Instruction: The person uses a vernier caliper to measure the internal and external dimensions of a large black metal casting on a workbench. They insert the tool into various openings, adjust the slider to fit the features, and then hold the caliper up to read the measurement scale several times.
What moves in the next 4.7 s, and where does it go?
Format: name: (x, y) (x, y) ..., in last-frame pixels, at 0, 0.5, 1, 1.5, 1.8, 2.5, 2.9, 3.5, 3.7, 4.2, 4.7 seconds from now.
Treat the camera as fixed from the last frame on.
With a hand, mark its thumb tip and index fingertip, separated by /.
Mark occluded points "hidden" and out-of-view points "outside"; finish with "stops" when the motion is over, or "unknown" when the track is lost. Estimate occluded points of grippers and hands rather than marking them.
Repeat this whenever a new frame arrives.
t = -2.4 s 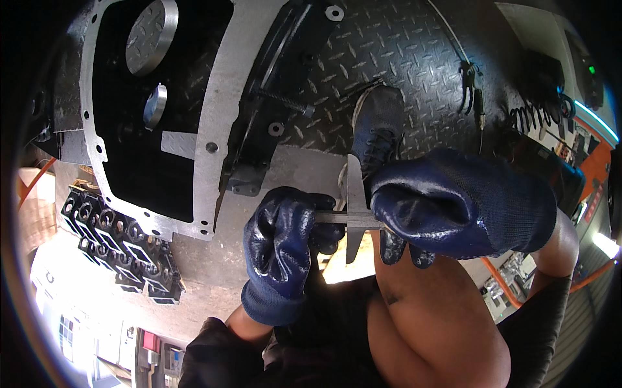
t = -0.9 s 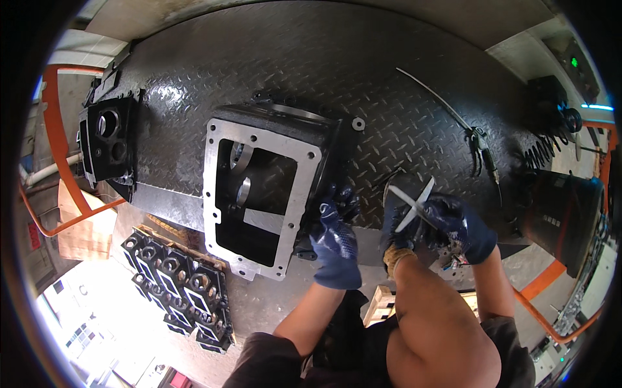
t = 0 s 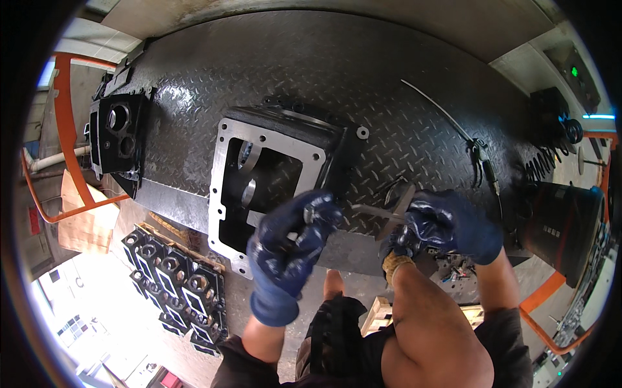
steel vernier depth caliper: (400, 216) (413, 168) (382, 162) (380, 98) (330, 133) (311, 153) (321, 167) (309, 160) (311, 151) (328, 138) (461, 101)
small metal bolt: hidden hidden (331, 208) (305, 153) (307, 152) (311, 150) hidden hidden hidden (305, 162) (328, 147)
left hand: (328, 227)/(322, 193) (348, 232)/(349, 214) (339, 227)/(338, 212) (309, 153)/(313, 132) (312, 153)/(312, 130) (296, 139)/(301, 115) (306, 151)/(309, 125) (309, 165)/(316, 129) (305, 162)/(309, 129) (310, 162)/(313, 137) (310, 152)/(312, 129)
right hand: (420, 231)/(410, 201) (410, 197)/(393, 179) (391, 180)/(367, 139) (346, 115)/(315, 99) (299, 150)/(272, 140) (293, 158)/(271, 142) (299, 169)/(280, 149) (291, 165)/(277, 151) (294, 162)/(280, 158) (311, 142)/(298, 144) (504, 75)/(493, 38)

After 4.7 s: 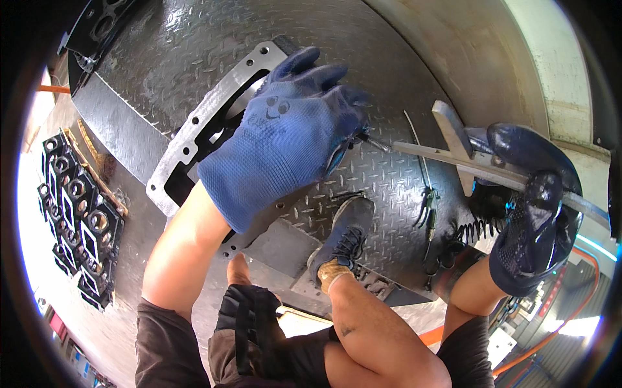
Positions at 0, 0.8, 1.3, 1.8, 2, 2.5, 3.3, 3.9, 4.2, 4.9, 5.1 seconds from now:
steel vernier depth caliper: (505, 177) (463, 168) (454, 155) (460, 159) (459, 160) (468, 152) (464, 156) (469, 159) (463, 158) (453, 153) (459, 154)
small metal bolt: (373, 143) hidden hidden hidden hidden hidden (365, 134) (373, 134) (371, 133) (361, 137) (363, 135)
left hand: (339, 135)/(356, 113) (335, 147)/(344, 111) (345, 141)/(353, 117) (341, 137)/(351, 118) (335, 137)/(352, 108) (352, 135)/(359, 115) (351, 144)/(353, 122) (354, 140)/(353, 124) (345, 142)/(353, 126) (336, 146)/(341, 133) (343, 147)/(342, 133)
right hand: (546, 184)/(548, 158) (421, 159)/(413, 120) (419, 163)/(413, 125) (415, 168)/(409, 135) (412, 167)/(408, 132) (423, 147)/(415, 120) (442, 137)/(426, 108) (425, 145)/(411, 125) (413, 143)/(402, 121) (402, 149)/(389, 123) (407, 150)/(400, 121)

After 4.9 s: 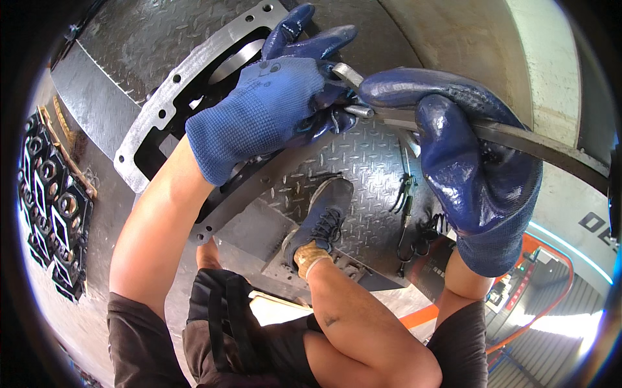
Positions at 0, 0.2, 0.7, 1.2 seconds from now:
steel vernier depth caliper: (481, 129) (483, 131) (476, 154) (487, 137)
left hand: (329, 118)/(335, 105) (336, 120)/(335, 105) (324, 113)/(343, 91) (331, 114)/(343, 94)
right hand: (426, 118)/(417, 89) (429, 121)/(424, 90) (458, 138)/(446, 107) (458, 120)/(448, 90)

